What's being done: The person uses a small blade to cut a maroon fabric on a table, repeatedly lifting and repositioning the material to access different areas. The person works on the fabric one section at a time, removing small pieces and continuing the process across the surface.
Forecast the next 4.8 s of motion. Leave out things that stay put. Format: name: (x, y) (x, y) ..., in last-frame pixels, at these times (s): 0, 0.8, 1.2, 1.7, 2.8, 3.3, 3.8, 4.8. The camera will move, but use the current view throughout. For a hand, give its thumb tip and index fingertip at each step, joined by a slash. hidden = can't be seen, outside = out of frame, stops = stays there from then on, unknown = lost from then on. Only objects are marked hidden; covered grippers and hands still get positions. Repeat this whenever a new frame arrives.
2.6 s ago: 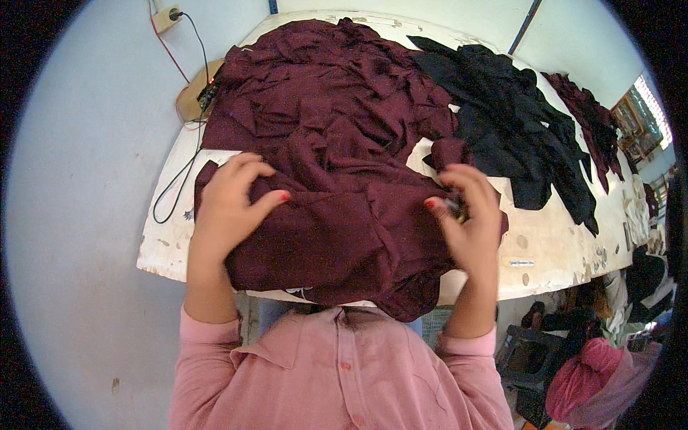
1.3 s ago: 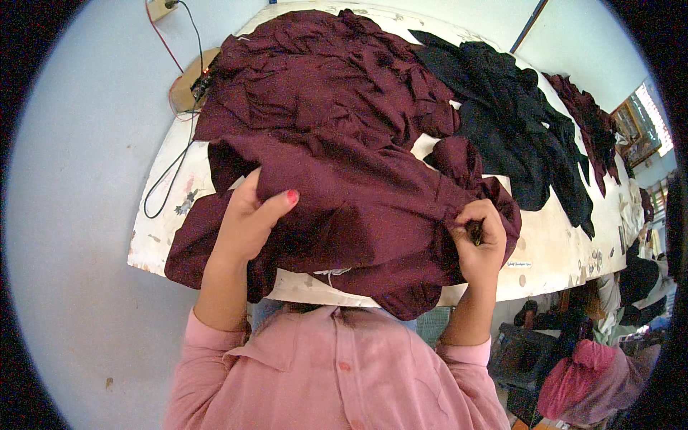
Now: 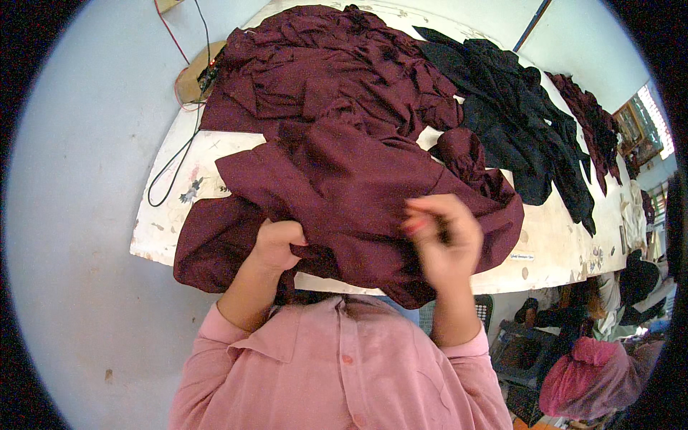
maroon buttoned garment: (349, 210) (345, 148) (349, 173) (351, 174) (410, 143) (343, 185) (339, 197) (317, 204)
yellow-handled thread snips: (441, 228) (492, 111) (436, 180) (431, 169) (602, 84) (482, 249) (415, 201) (449, 208)
left hand: (293, 232)/(304, 216) (222, 95)/(263, 56) (314, 159)/(314, 117) (307, 195)/(300, 141) (278, 57)/(301, 38) (176, 237)/(184, 215) (316, 237)/(302, 163) (261, 230)/(256, 220)
right hand: (409, 216)/(415, 200) (488, 117)/(486, 91) (404, 187)/(413, 143) (395, 156)/(412, 135) (587, 71)/(588, 58) (472, 262)/(470, 240) (388, 228)/(419, 173) (420, 222)/(430, 174)

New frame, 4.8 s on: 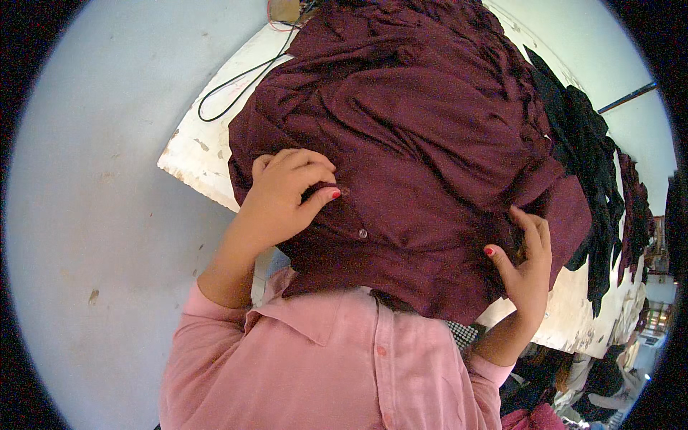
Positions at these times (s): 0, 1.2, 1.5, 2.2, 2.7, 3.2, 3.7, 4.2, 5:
maroon buttoned garment: (403, 188) (410, 170) (410, 170) (412, 179) (420, 178) (423, 172) (424, 176) (422, 179) (427, 174)
yellow-handled thread snips: (519, 247) (390, 211) (386, 213) (423, 221) (416, 225) (450, 255) (428, 271) (412, 222) (430, 240)
left hand: (330, 192)/(327, 179) (357, 211)/(360, 194) (358, 215)/(361, 195) (371, 193)/(369, 159) (377, 192)/(396, 167) (388, 217)/(403, 169) (388, 210)/(391, 166) (391, 214)/(391, 169) (211, 243)/(223, 257)
right hand: (488, 247)/(515, 207) (391, 230)/(395, 177) (390, 229)/(386, 189) (391, 222)/(394, 200) (412, 235)/(422, 193) (418, 241)/(429, 215) (401, 268)/(397, 238) (412, 238)/(421, 200) (407, 240)/(413, 224)

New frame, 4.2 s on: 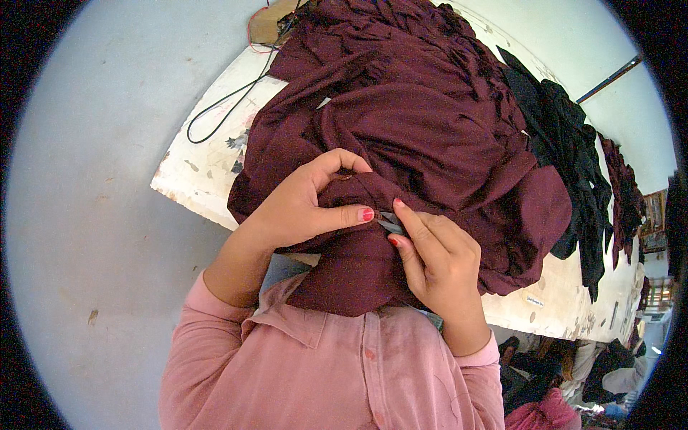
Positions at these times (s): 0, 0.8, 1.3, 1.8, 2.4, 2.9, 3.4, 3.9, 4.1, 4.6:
yellow-handled thread snips: (392, 224) (413, 241) (407, 248) (398, 255) (417, 267) (480, 208) (528, 151) (465, 102) (379, 141) (475, 123)
left hand: (371, 218)/(369, 176) (206, 260)/(217, 273) (265, 300)/(271, 306) (260, 311)/(265, 314) (327, 186)/(325, 173) (274, 109)/(275, 100) (265, 59)/(262, 54) (291, 59)/(275, 46) (286, 136)/(273, 139) (332, 127)/(352, 135)
right hand: (394, 239)/(398, 202) (391, 243)/(395, 227) (392, 249)/(394, 226) (389, 254)/(383, 224) (405, 271)/(395, 250) (398, 143)/(404, 136) (498, 129)/(509, 124) (422, 91)/(419, 93) (345, 136)/(364, 123) (447, 104)/(436, 95)

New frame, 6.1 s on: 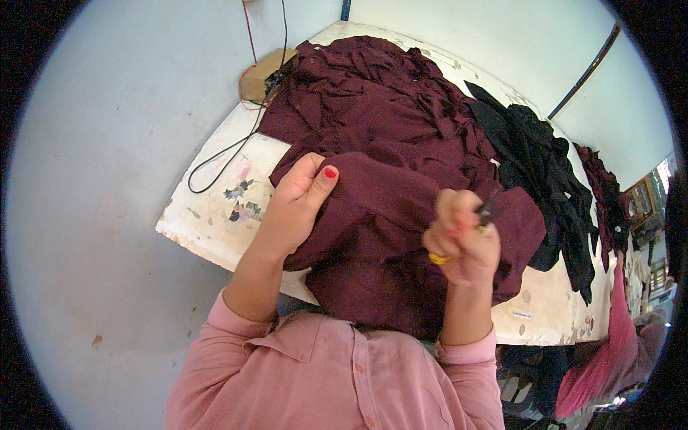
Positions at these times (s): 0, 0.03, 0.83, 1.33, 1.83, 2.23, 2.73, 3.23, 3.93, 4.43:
yellow-handled thread snips: (471, 226) (483, 223) (464, 221) (419, 204) (434, 199) (416, 196) (414, 222) (409, 218) (395, 204) (395, 212)
left hand: (335, 165)/(340, 174) (335, 163)/(341, 173) (323, 153)/(320, 156) (376, 209)/(367, 182) (347, 197)/(337, 175) (358, 208)/(336, 184) (360, 211)/(342, 186) (361, 221)/(351, 196) (363, 221)/(359, 215) (359, 189)/(359, 190)
right hand: (468, 227)/(460, 226) (468, 226)/(461, 225) (428, 236)/(431, 236) (389, 211)/(382, 177) (395, 195)/(394, 193) (386, 195)/(383, 192) (375, 220)/(376, 221) (373, 215)/(385, 191) (368, 201)/(364, 210) (402, 222)/(398, 198)

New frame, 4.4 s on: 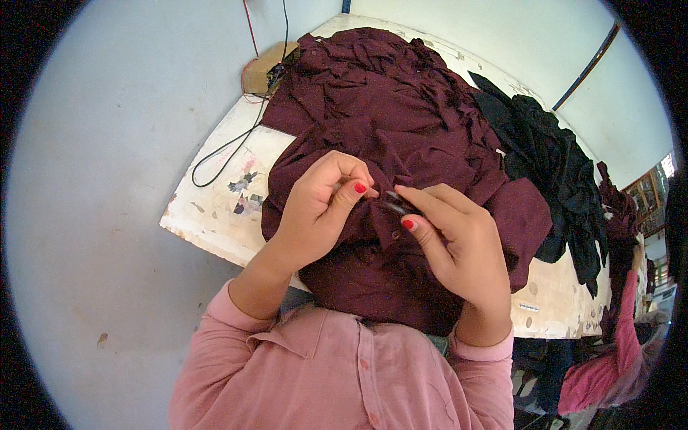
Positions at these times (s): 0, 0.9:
yellow-handled thread snips: (401, 205) (457, 184)
left hand: (365, 182)/(364, 184) (348, 171)/(334, 187)
right hand: (408, 216)/(404, 192) (425, 180)/(430, 173)

